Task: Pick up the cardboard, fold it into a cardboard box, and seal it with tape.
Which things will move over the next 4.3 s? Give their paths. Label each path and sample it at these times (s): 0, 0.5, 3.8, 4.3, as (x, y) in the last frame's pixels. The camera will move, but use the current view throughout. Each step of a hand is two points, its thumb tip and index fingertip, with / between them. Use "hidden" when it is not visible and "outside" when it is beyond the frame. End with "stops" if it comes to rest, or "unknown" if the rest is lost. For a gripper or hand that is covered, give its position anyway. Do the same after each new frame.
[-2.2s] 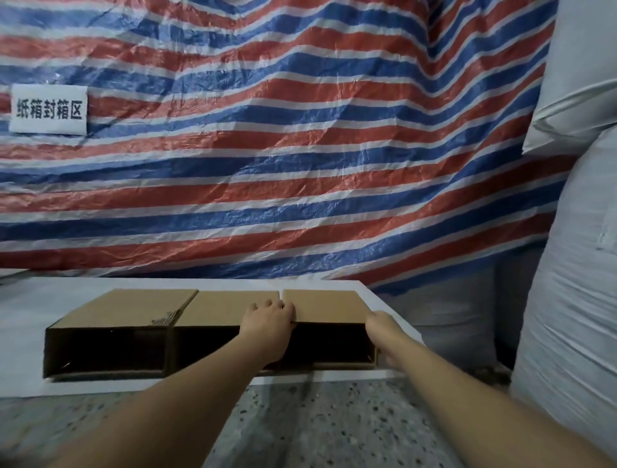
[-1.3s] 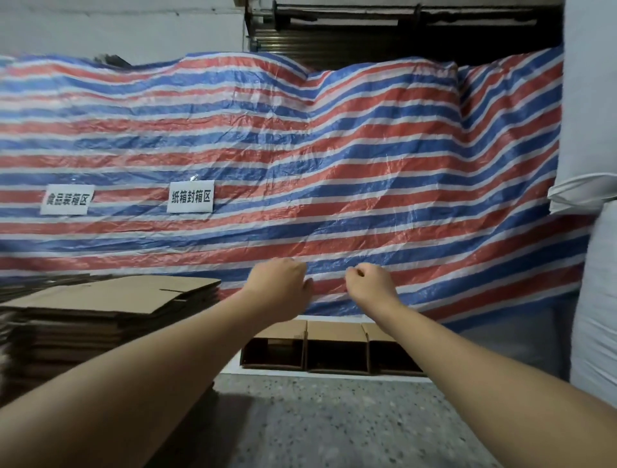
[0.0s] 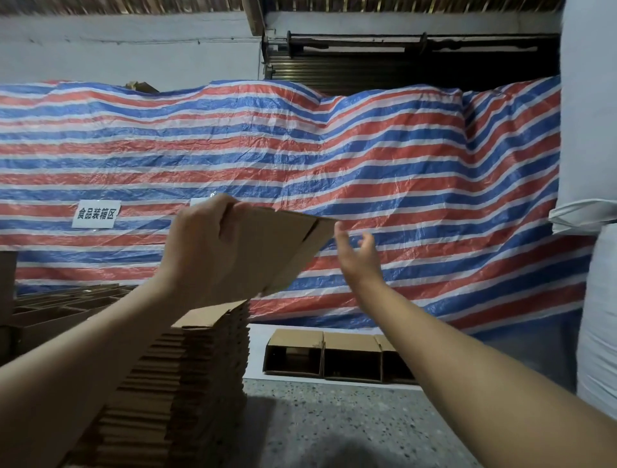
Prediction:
brown cardboard box: (260, 251) (337, 309) outside outside
left hand: (237, 200)/(236, 210) (303, 230)/(300, 243) (338, 412)/(347, 404) (344, 416)/(357, 419)
right hand: (335, 219)/(358, 228) (410, 230)/(421, 253) (446, 406)/(420, 425) (441, 402)/(426, 431)

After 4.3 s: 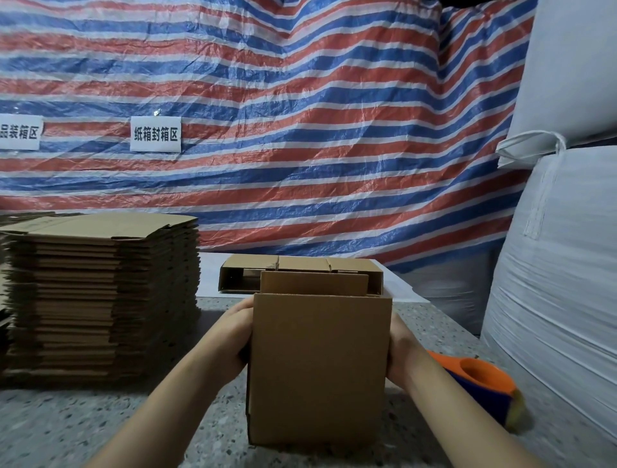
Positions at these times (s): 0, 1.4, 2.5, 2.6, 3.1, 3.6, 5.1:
brown cardboard box: (319, 362) (317, 370) (316, 372) (316, 373) (317, 375) (316, 378) (315, 371)
orange and blue tape dispenser: (479, 388) (479, 388) (479, 388) (479, 388) (479, 388) (466, 391) (341, 269)
left hand: (279, 310)/(289, 311) (274, 305)/(268, 291) (266, 309)/(267, 311) (267, 307)/(269, 309) (357, 333)/(340, 310) (357, 334)/(341, 312) (276, 249)/(296, 276)
right hand: (367, 298)/(349, 318) (358, 305)/(343, 305) (367, 299)/(350, 310) (366, 299)/(351, 312) (362, 302)/(349, 309) (421, 363)/(452, 368) (318, 234)/(332, 255)

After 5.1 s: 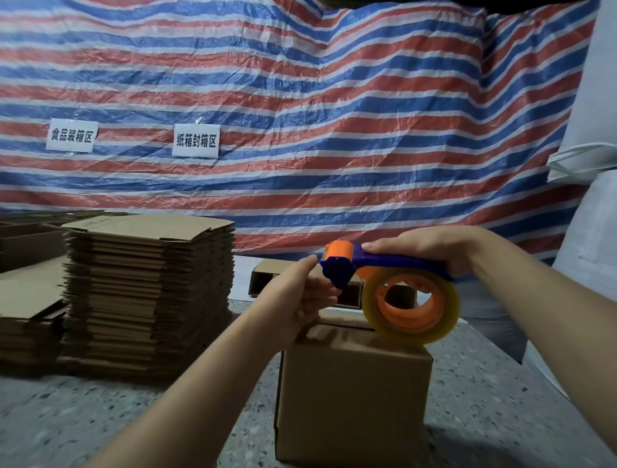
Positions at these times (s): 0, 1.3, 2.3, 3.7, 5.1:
orange and blue tape dispenser: (397, 287) (399, 298) (393, 299) (394, 299) (498, 319)
left hand: (316, 259)/(336, 288) (277, 292)/(282, 321) (283, 314)/(287, 340) (317, 320)/(314, 300) (387, 362)/(351, 331)
right hand: (362, 246)/(373, 268) (347, 277)/(377, 287) (340, 281)/(368, 288) (337, 282)/(365, 288) (434, 302)/(462, 311)

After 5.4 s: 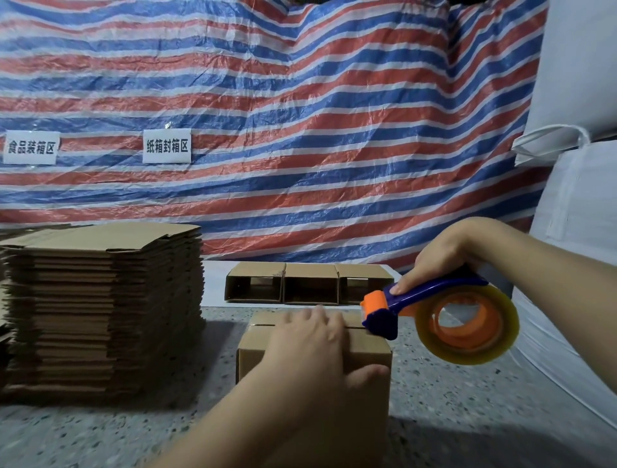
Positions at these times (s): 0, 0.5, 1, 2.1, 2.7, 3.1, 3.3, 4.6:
brown cardboard box: (316, 391) (313, 390) (312, 394) (311, 397) (312, 398) (313, 398) (312, 398) (274, 326)
orange and blue tape dispenser: (448, 314) (492, 302) (482, 371) (472, 399) stops
left hand: (383, 370)/(342, 309) (385, 361)/(370, 310) (392, 364)/(378, 322) (390, 359)/(388, 310) (378, 350)/(372, 295) (264, 325)/(250, 292) (252, 345)/(249, 310) (237, 311)/(237, 305)
right hand: (393, 300)/(422, 305) (434, 281)/(464, 294) (435, 369)/(468, 355) (373, 330)/(356, 351) (384, 341)/(349, 344) (374, 351)/(375, 312) (367, 360)/(361, 331) (321, 309)/(310, 316)

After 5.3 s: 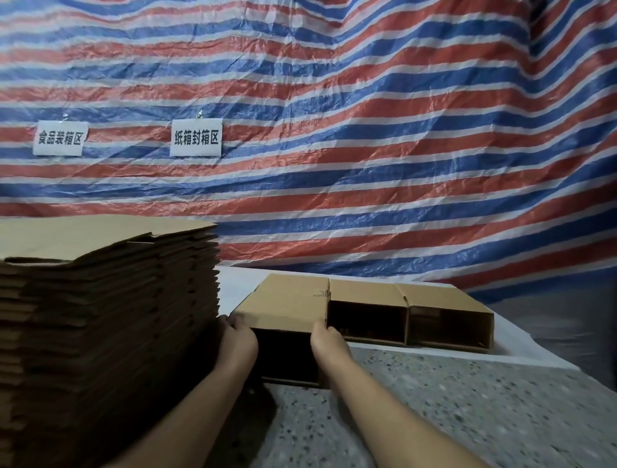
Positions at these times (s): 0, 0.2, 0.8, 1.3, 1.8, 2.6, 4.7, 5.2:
brown cardboard box: (286, 326) (284, 325) (243, 384) stops
brown cardboard box: (87, 236) (87, 236) (87, 236) (93, 240) (84, 241) (341, 187) outside outside
left hand: (233, 314)/(222, 312) (234, 313)/(229, 314) (221, 163)/(216, 158) (128, 272)/(123, 249) (105, 237)/(135, 222) unknown
right hand: (322, 321)/(320, 334) (320, 313)/(322, 335) (362, 233)/(367, 261) (373, 223)/(365, 262) (324, 224)/(325, 282) outside outside outside

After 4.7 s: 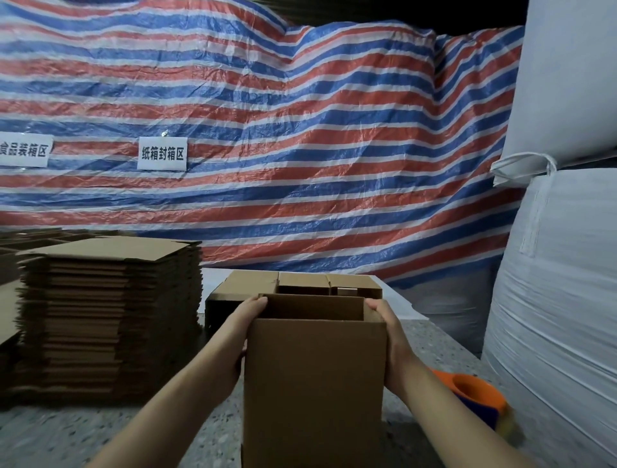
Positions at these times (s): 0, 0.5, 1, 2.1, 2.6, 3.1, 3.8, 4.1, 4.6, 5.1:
brown cardboard box: (314, 384) (317, 378) (316, 387) (316, 391) (315, 390) (314, 401) (314, 399) (314, 397) (316, 400) (315, 405)
left hand: (266, 307)/(276, 307) (248, 304)/(287, 319) (248, 312)/(284, 331) (272, 333)/(281, 332) (237, 305)/(273, 311) (273, 330)/(275, 344) (273, 338)/(260, 305) (275, 337)/(268, 276) (269, 330)/(284, 321) (359, 363)/(349, 329)
right hand: (364, 294)/(336, 315) (367, 332)/(353, 334) (363, 343)/(351, 345) (364, 343)/(346, 359) unknown

